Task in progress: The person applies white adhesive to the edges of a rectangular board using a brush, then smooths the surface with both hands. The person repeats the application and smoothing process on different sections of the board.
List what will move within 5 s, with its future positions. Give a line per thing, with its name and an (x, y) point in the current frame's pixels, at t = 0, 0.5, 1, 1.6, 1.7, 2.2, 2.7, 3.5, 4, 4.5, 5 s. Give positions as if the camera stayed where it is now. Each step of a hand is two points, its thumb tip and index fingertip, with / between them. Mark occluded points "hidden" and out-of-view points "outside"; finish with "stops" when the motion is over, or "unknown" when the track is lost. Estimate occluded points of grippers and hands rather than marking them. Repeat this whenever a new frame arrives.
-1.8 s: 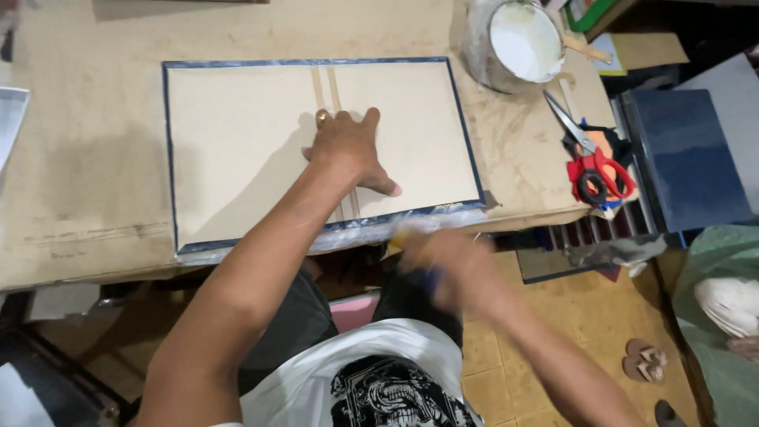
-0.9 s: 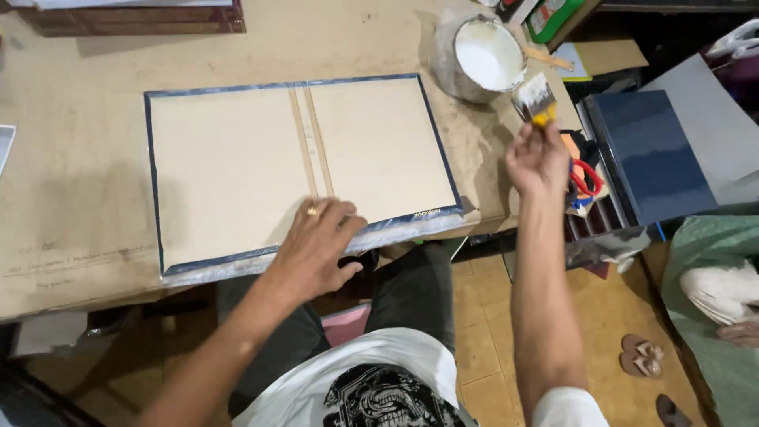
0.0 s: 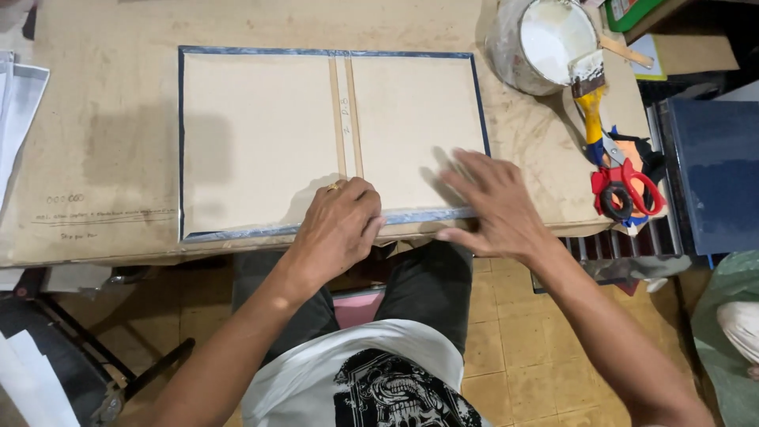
left hand: (378, 221)/(371, 221) (427, 219)/(408, 161) (462, 98)/(446, 27) (467, 93)/(463, 63) (447, 93)/(454, 59) (393, 91)/(366, 44) (387, 85)/(367, 46) (287, 95)/(264, 45) (264, 98)/(225, 43) (263, 95)/(227, 45) (259, 86)/(231, 45)
right hand: (432, 235)/(433, 171) (434, 210)/(420, 167) (438, 193)/(428, 156) (447, 155)/(440, 130) (454, 140)/(446, 121) (412, 161)/(411, 127) (366, 166)/(369, 131) (295, 183)/(290, 146) (279, 199)/(272, 159) (228, 241)/(230, 165) (193, 233)/(199, 166)

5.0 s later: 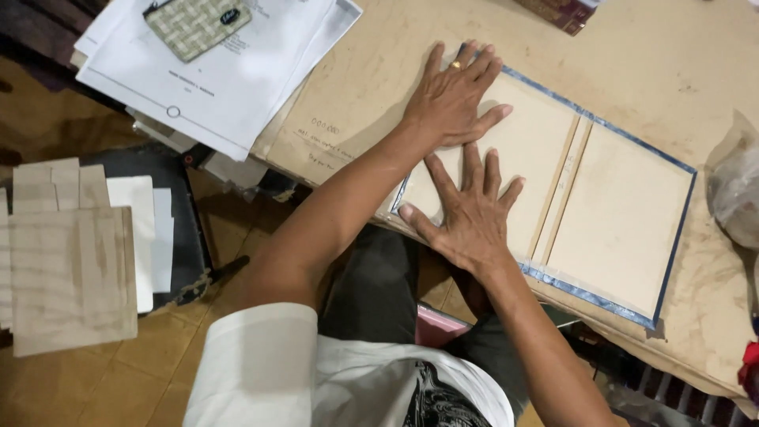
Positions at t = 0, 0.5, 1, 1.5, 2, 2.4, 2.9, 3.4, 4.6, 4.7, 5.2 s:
beige book cover board with blue edges: (561, 191) (561, 191) (561, 191) (561, 191) (561, 191) (561, 191) (561, 191) (561, 191) (533, 182) (527, 178) (580, 208)
left hand: (509, 108)/(499, 58) (520, 100)/(496, 64) (528, 93)/(497, 61) (496, 140)/(488, 99) (421, 206)/(437, 168) (501, 265)/(522, 187) (523, 259)/(523, 188) (525, 266)/(526, 191) (509, 72)/(503, 58) (505, 57)/(482, 49) (443, 192)/(441, 176)
right hand: (404, 208)/(427, 150) (404, 184)/(424, 141) (417, 150)/(429, 121) (472, 169)/(483, 142) (500, 258)/(510, 229) (500, 268)/(512, 218) (646, 269)/(673, 243) (534, 267)/(578, 224) (506, 325)/(489, 322) (475, 316)/(446, 305) (574, 312)/(551, 324)

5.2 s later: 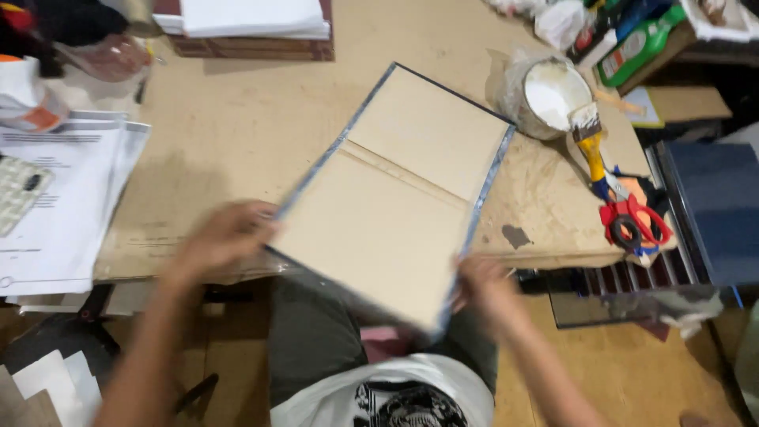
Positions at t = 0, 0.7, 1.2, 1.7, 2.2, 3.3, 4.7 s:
beige book cover board with blue edges: (401, 178) (408, 145) (407, 147) (409, 147) (415, 141) (395, 132) (412, 131)
yellow and blue handled brush: (589, 147) (589, 147) (604, 117) (576, 119) (608, 122) (580, 133) (580, 133)
left hand: (278, 223)/(281, 211) (335, 246)/(312, 220) (326, 267)/(306, 217) (329, 270)/(314, 223) (379, 218)/(372, 168) (359, 265)/(337, 218) (385, 260)/(346, 213)
right hand: (457, 259)/(449, 279) (519, 166)/(533, 155) (582, 149)/(604, 127) (557, 150)/(571, 125) (596, 150)/(609, 131) (502, 229)/(513, 233) (480, 235)/(482, 223)

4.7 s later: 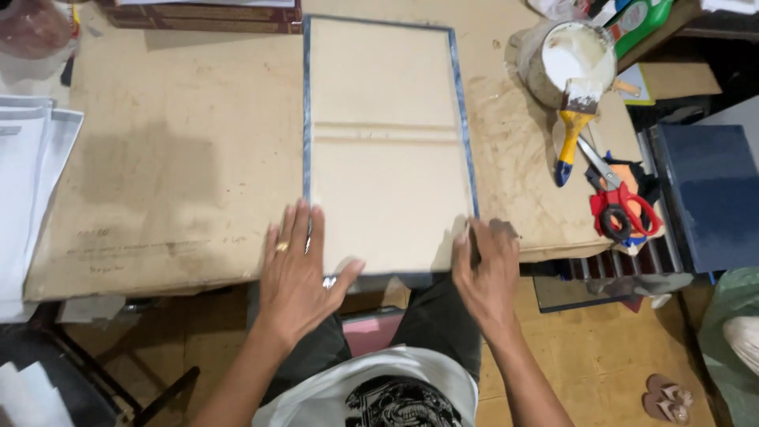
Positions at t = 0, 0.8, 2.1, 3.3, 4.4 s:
left hand: (362, 265)/(318, 212) (341, 158)/(315, 122) (294, 168)/(302, 160) (330, 167)/(312, 123) (352, 75)/(300, 29)
right hand: (465, 234)/(467, 220) (440, 156)/(457, 129) (460, 174)/(455, 162) (438, 146)/(452, 120) (422, 76)/(440, 51)

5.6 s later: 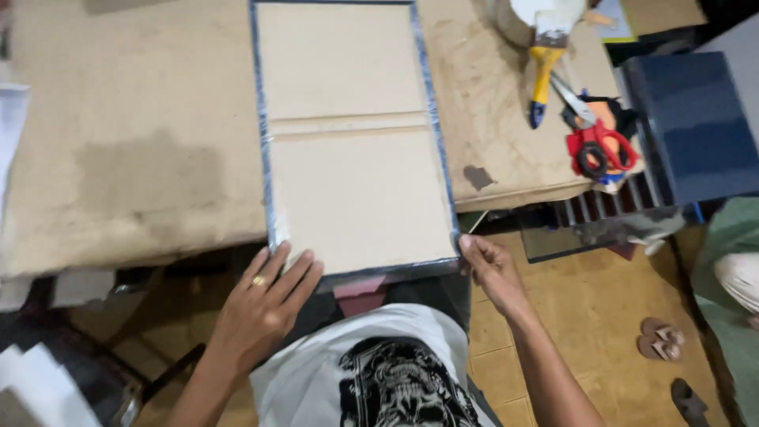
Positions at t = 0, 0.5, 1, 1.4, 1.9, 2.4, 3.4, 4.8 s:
beige book cover board with blue edges: (350, 125) (367, 115) (346, 62) (348, 64) (348, 64) (346, 63) (350, 58) (350, 65)
left hand: (293, 292)/(322, 267) (320, 259)/(342, 237) (315, 228)/(305, 169) (345, 232)/(281, 151) (365, 269)/(369, 222) (296, 226)/(298, 216) (292, 209)/(293, 201) (304, 215)/(303, 203)
right hand: (467, 238)/(458, 247) (480, 208)/(480, 223) (458, 158)/(464, 160) (414, 187)/(450, 146) (444, 194)/(444, 161) (459, 202)/(446, 212) (457, 178)/(455, 196) (458, 193)/(457, 207)

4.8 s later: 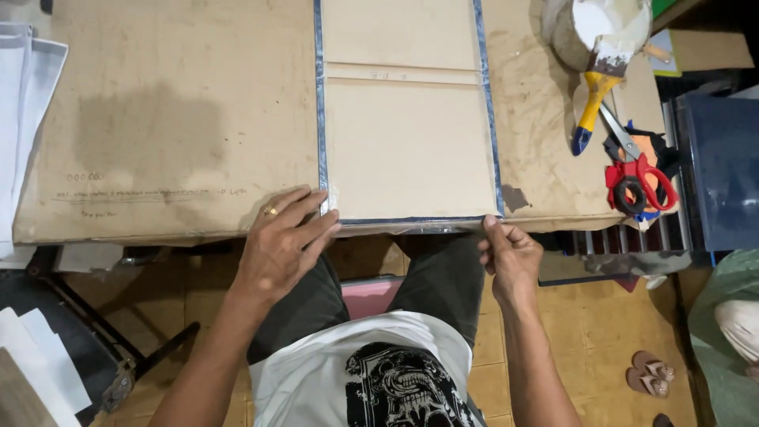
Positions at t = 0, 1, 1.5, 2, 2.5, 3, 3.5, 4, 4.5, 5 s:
yellow and blue handled brush: (599, 88) (599, 88) (599, 88) (594, 89) (563, 185) (537, 157) (551, 166) (528, 224) (503, 260) (466, 255)
left hand: (339, 225)/(340, 213) (357, 249)/(322, 191) (378, 260)/(371, 201) (384, 227)/(392, 223) (350, 216)/(343, 191) (355, 207)/(350, 189) (355, 211)/(348, 198) (355, 215)/(345, 205) stops
right hand: (490, 218)/(487, 231) (525, 216)/(528, 202) (501, 207)/(484, 182) (621, 91)/(607, 81) (596, 168)/(558, 163) (564, 143)/(536, 148) (572, 151)/(549, 153) (512, 242)/(518, 233) (494, 269)/(491, 263) (483, 261)/(475, 268)

